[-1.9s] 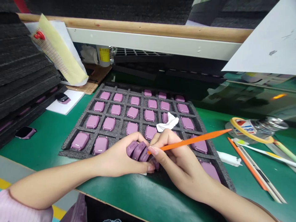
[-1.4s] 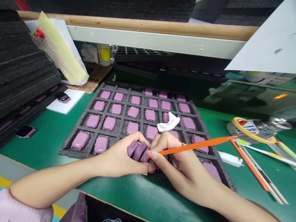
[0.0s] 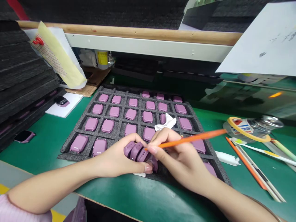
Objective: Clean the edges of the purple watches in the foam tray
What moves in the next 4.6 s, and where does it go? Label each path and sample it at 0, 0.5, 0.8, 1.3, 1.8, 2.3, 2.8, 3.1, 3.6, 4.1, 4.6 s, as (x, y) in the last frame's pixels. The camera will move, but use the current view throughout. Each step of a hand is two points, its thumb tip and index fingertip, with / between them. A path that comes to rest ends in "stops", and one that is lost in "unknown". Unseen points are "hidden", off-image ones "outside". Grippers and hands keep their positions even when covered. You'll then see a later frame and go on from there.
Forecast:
stack of purple watches: (136, 152) (135, 149) (136, 149) (135, 148) (135, 148) (134, 148) (137, 148) (137, 150) (135, 153) (135, 153) (138, 157)
orange plastic pry stick: (186, 140) (192, 146) (193, 147) (189, 146) (189, 145) outside (236, 145) (235, 145) (232, 146) stops
folded white wipe: (227, 158) (227, 158) (227, 158) (227, 158) (227, 158) (227, 158) (227, 158) (234, 141) (143, 160) (144, 160) (150, 150)
left hand: (155, 171)/(144, 151) (154, 169)/(145, 150) (155, 168)/(146, 149) (154, 165)/(145, 148) (155, 165)/(144, 148) (156, 164)/(150, 149) (159, 162)/(149, 149) (158, 168)/(150, 152) (154, 172)/(144, 152) (154, 174)/(144, 153) (155, 175)/(144, 155)
right hand: (150, 144)/(153, 150) (162, 144)/(165, 154) (163, 145)/(167, 153) (159, 146)/(164, 153) (158, 144)/(164, 151) (225, 114)/(214, 130) (227, 150)/(224, 148) (223, 142)/(219, 135) (149, 156)/(147, 160) (151, 154)/(148, 158) (154, 146)/(150, 149)

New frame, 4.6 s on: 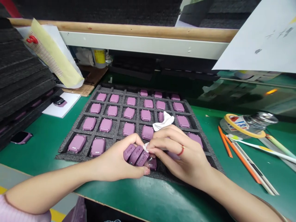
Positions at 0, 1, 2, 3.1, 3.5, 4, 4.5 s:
folded white wipe: (147, 147) (157, 146) (145, 158) (235, 156) stops
crumpled white cloth: (164, 121) (164, 121) (164, 121) (163, 122) (138, 160) (158, 124) (143, 147)
right hand: (152, 144)/(148, 147) (149, 143)/(149, 147) (152, 157)/(147, 161) (174, 124)/(170, 121) (146, 155)/(144, 156) (163, 128)/(168, 132) (147, 155)/(145, 159)

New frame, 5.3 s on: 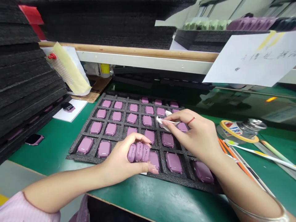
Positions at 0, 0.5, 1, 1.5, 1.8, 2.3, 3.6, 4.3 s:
crumpled white cloth: (165, 119) (151, 126) stops
white and yellow toothbrush: (260, 154) (260, 154) (252, 150) (209, 150) (210, 145) (208, 155) (230, 152) (230, 152)
left hand: (158, 171)/(147, 145) (157, 167)/(147, 146) (157, 159)/(149, 143) (157, 172)/(151, 146) (157, 171)/(150, 137) (156, 168)/(148, 132) (157, 175)/(147, 143) (158, 171)/(149, 141)
right hand: (165, 121)/(166, 123) (186, 113)/(184, 107) (239, 141)/(249, 146) (209, 153)/(202, 156) (174, 148)/(177, 153) (171, 150)/(175, 155) (139, 142)/(134, 153) (149, 131)/(130, 131)

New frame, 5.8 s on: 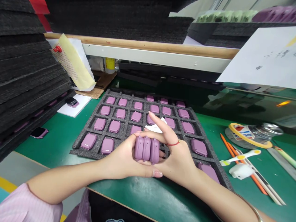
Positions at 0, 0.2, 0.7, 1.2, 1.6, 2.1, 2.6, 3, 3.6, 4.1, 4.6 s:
stack of purple watches: (147, 150) (147, 150) (143, 149) (145, 156) (145, 155) (144, 150) (144, 150) (142, 152) (140, 151) (141, 152) (139, 154)
clear protective film: hidden hidden hidden hidden hidden hidden (147, 150) (163, 132) (144, 150) (172, 124) (144, 154)
left hand: (164, 178)/(155, 140) (163, 177)/(154, 140) (164, 169)/(159, 144) (154, 163)/(166, 146) (162, 170)/(163, 146) (161, 167)/(156, 142) (145, 129)/(153, 150) (142, 131)/(155, 147) (141, 131)/(155, 147) (141, 131)/(157, 148) (142, 133)/(155, 151)
right hand: (138, 156)/(148, 111) (138, 157)/(149, 113) (137, 178)/(146, 123) (182, 126)/(178, 108) (177, 128)/(169, 129) (250, 105)/(240, 106) (150, 162)/(153, 156) (163, 136)/(168, 141) (148, 161)/(145, 135) (181, 137)/(183, 131) (169, 172)/(144, 166)

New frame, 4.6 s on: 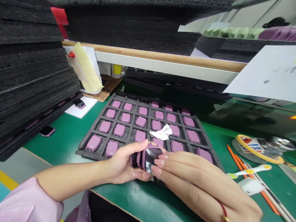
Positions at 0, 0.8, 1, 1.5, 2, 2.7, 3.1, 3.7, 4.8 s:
stack of purple watches: (146, 158) (152, 154) (151, 154) (141, 144) (148, 154) (148, 156) (148, 156) (154, 160) (143, 151)
clear protective film: hidden hidden hidden hidden (150, 153) (181, 122) (156, 155) hidden hidden
left hand: (150, 138)/(162, 157) (154, 136)/(156, 156) (154, 138)/(153, 151) (138, 124)/(139, 133) (154, 133)/(159, 160) (153, 135)/(166, 155) (152, 133)/(158, 158) (153, 136)/(157, 159) (148, 126)/(153, 148)
right hand: (175, 179)/(152, 171) (153, 165)/(155, 139) (155, 161)/(152, 139) (151, 155)/(151, 141) (151, 161)/(154, 159) (191, 136)/(204, 130) (180, 173)/(158, 167) (147, 167)/(150, 144) (147, 166)/(153, 147)

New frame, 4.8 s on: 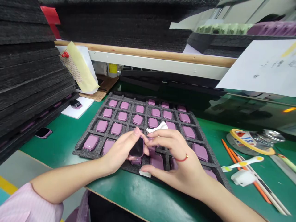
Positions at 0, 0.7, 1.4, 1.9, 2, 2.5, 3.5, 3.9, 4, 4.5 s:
stack of purple watches: (138, 149) (147, 152) (146, 152) (147, 152) (146, 152) (147, 152) (150, 145) (148, 148) (149, 146) (139, 97)
clear protective film: hidden (147, 150) (165, 120) (163, 133) (159, 139) (148, 152) hidden hidden hidden hidden
left hand: (142, 124)/(148, 145) (149, 132)/(155, 153) (148, 130)/(163, 149) (148, 130)/(161, 148) (148, 131)/(160, 148) (147, 131)/(159, 149) (137, 118)/(132, 132) (135, 119)/(132, 133) (134, 120)/(132, 135) (134, 123)/(134, 141)
right hand: (142, 163)/(148, 144) (147, 158)/(151, 161) (174, 133)/(180, 126) (171, 142)/(169, 142) (170, 146)/(167, 146) (163, 174)/(147, 169) (151, 150)/(148, 136) (149, 152)/(139, 143) (149, 149)/(140, 141) (135, 97)/(135, 94)

